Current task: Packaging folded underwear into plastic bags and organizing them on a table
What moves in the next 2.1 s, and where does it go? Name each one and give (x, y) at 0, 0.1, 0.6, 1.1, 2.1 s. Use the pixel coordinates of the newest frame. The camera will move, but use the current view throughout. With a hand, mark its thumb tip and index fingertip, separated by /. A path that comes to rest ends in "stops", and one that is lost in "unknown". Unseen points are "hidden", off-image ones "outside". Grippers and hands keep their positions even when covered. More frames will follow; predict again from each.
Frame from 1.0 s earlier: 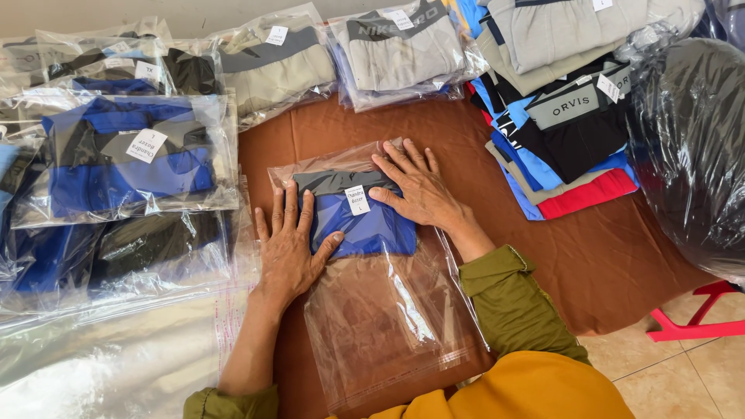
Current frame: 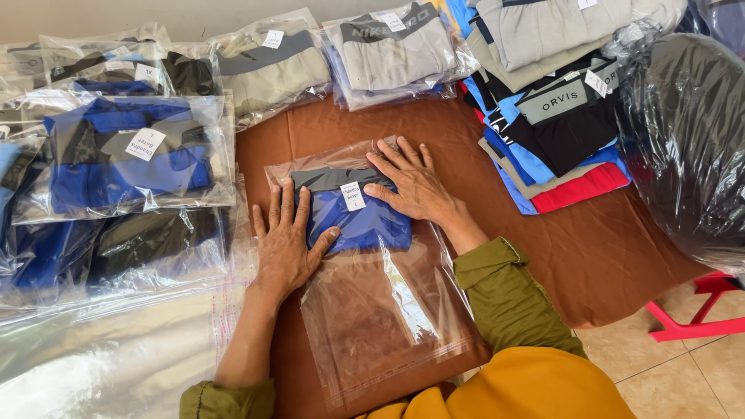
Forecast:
blue underwear in clear plastic bag: (367, 258) (367, 259) (369, 256) (375, 240) (380, 238)
right hand: (367, 190)/(367, 156) (367, 190)/(367, 156) (366, 188)/(368, 154) (383, 174)/(390, 144) (429, 150)/(434, 152)

